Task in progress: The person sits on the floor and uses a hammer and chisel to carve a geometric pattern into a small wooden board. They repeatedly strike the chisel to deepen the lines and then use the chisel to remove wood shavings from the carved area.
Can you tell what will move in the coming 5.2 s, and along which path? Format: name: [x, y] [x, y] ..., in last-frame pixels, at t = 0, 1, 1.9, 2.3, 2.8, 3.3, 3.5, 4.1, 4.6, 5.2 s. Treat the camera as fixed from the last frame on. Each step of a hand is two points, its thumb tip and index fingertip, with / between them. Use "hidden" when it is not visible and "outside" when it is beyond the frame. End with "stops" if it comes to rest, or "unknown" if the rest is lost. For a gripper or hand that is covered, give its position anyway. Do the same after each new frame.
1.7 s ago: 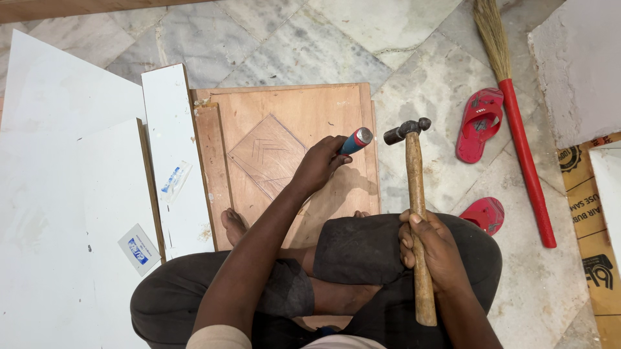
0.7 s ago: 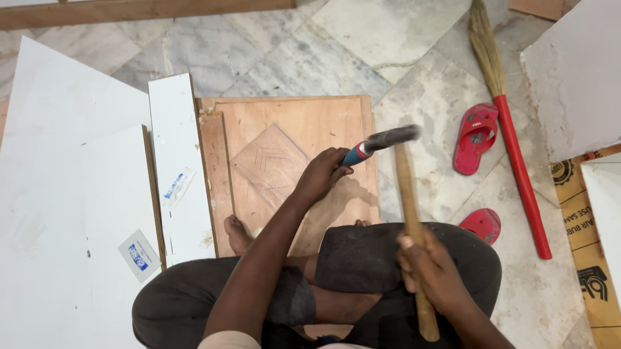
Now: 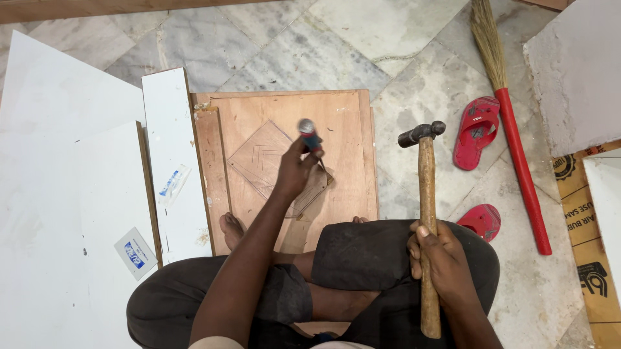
ball-peen hammer with wooden handle: [428, 199] [470, 201] [431, 211] [428, 210] [424, 210] [421, 209] [419, 211] [398, 217] [415, 222] [404, 227]
chisel with blue and red handle: [315, 150] [347, 163] [325, 155] [344, 161] [344, 165] [345, 167] [346, 166] [344, 164] [341, 158] [344, 164]
left hand: [322, 152]/[319, 138] [349, 174]/[351, 160] [331, 157]/[328, 145] [345, 169]/[348, 159] [346, 175]/[349, 161] [349, 177]/[349, 164] [348, 176]/[349, 162] [347, 176]/[348, 161] [346, 168]/[345, 154] [346, 173]/[348, 162]
right hand: [422, 226]/[409, 230] [462, 267]/[444, 246] [431, 236]/[415, 242] [428, 237]/[412, 241] [424, 239]/[409, 243] [419, 240]/[405, 243] [419, 242]/[406, 245] [404, 262]/[395, 265] [413, 250]/[399, 259] [405, 256]/[393, 264]

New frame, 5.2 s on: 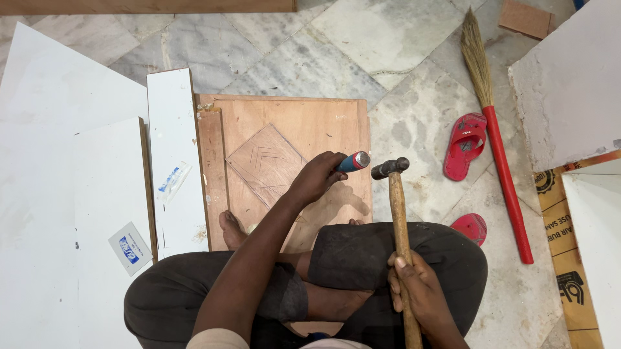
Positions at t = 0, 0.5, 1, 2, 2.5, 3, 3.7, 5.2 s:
ball-peen hammer with wooden handle: [400, 230] [567, 263] [424, 205] [395, 202] [393, 201] [394, 198] [395, 192] [406, 186]
chisel with blue and red handle: [344, 167] [342, 167] [338, 162] [298, 145] [330, 143] [337, 144] [342, 149] [333, 142]
left hand: [346, 176]/[348, 165] [343, 176]/[347, 163] [339, 171]/[342, 162] [306, 144]/[300, 138] [338, 151]/[333, 143] [342, 155]/[338, 144] [345, 159]/[343, 147] [339, 150]/[334, 136]
right hand: [401, 257]/[388, 265] [521, 328]/[490, 283] [428, 238]/[413, 244] [395, 224]/[384, 234] [393, 224]/[382, 232] [395, 226]/[383, 232] [391, 225]/[389, 233] [405, 211]/[391, 217]

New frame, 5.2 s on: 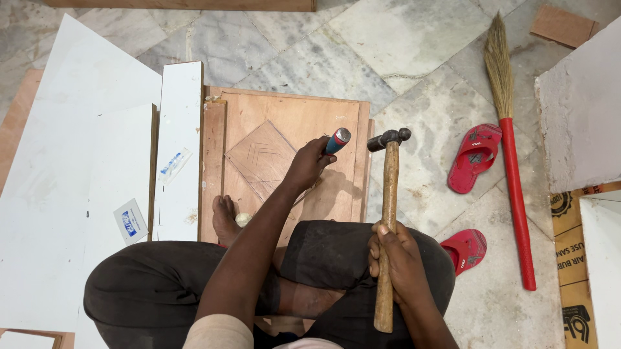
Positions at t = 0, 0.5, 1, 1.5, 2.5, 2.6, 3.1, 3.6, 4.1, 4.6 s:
ball-peen hammer with wooden handle: [389, 199] [417, 189] [370, 191] [363, 192] [384, 196] [384, 196] [382, 197] [387, 194] [362, 206] [385, 199]
right hand: [384, 225]/[372, 229] [405, 251]/[392, 238] [366, 228]/[359, 234] [360, 230]/[358, 231] [378, 222]/[365, 226] [377, 222]/[365, 226] [373, 224]/[362, 229] [380, 230]/[370, 230] [355, 243]/[356, 249] [369, 244]/[363, 237]

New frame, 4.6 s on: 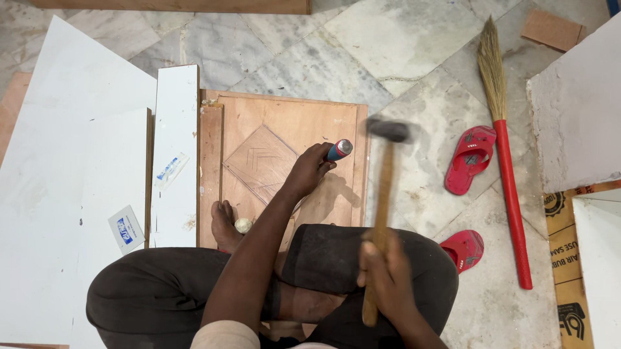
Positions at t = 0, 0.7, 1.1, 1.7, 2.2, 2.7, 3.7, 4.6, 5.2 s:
ball-peen hammer with wooden handle: [384, 199] [376, 204] [376, 204] [375, 203] [376, 199] [444, 189] [387, 208] [386, 201] [384, 201]
chisel with blue and red handle: [331, 156] [289, 138] [318, 146] [333, 154] [333, 154] [334, 155] [308, 151] [323, 164] [331, 164]
left hand: [334, 165]/[334, 151] [296, 138]/[290, 131] [326, 150]/[324, 138] [338, 163]/[336, 149] [337, 164]/[337, 150] [336, 165]/[337, 154] [313, 155]/[312, 144] [329, 166]/[327, 155] [332, 171]/[336, 155]
right hand: [369, 244]/[363, 237] [375, 224]/[362, 233] [376, 225]/[363, 232] [375, 225]/[363, 232] [374, 226]/[361, 233] [403, 257]/[399, 236] [387, 225]/[371, 231] [382, 223]/[372, 229] [379, 225]/[369, 231]

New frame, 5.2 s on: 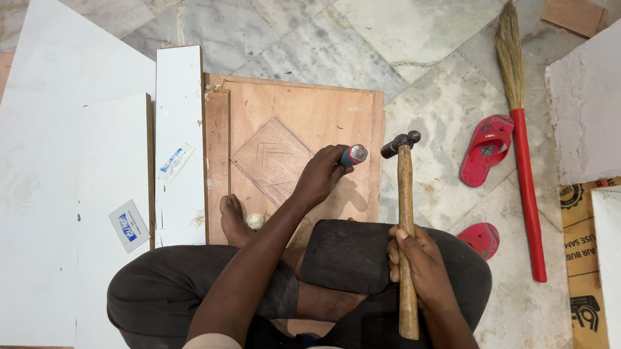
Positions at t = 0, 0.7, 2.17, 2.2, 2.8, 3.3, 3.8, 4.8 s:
ball-peen hammer with wooden handle: [406, 204] [405, 204] [497, 247] [463, 229] [393, 219] [391, 220] [403, 219] [568, 273]
chisel with blue and red handle: [345, 161] [346, 161] [348, 165] [348, 164] [302, 140] [352, 160] [353, 162] [352, 166]
left hand: [347, 169]/[351, 151] [347, 170]/[350, 152] [352, 175]/[353, 161] [351, 175]/[353, 161] [308, 141]/[304, 133] [356, 170]/[357, 153] [356, 174]/[360, 158] [358, 177]/[358, 163]
right hand: [402, 229]/[388, 234] [401, 229]/[388, 234] [427, 290]/[423, 267] [415, 283]/[413, 262] [390, 247]/[377, 253] [389, 246]/[376, 252] [397, 252]/[385, 251] [445, 300]/[455, 280]

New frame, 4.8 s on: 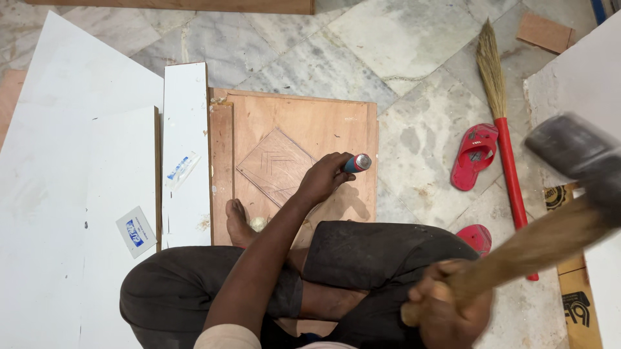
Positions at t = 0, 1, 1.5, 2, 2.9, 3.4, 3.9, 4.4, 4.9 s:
ball-peen hammer with wooden handle: [543, 244] [389, 219] [398, 221] [537, 263] [405, 217] [407, 214] [405, 216] [406, 216] [394, 215]
chisel with blue and red handle: [347, 168] [342, 162] [352, 172] [353, 172] [348, 166] [287, 152] [341, 162] [349, 164] [351, 169]
left hand: [353, 178]/[353, 165] [353, 169]/[348, 159] [357, 181]/[359, 170] [359, 182]/[360, 170] [351, 176]/[355, 161] [291, 150]/[287, 146] [348, 168]/[347, 157] [351, 173]/[357, 158] [353, 180]/[356, 167]
right hand: [439, 278]/[447, 261] [384, 248]/[375, 252] [393, 250]/[382, 254] [430, 278]/[419, 283] [398, 260]/[393, 261] [400, 248]/[391, 250] [397, 250]/[389, 251] [399, 256]/[390, 253] [384, 265]/[387, 255]

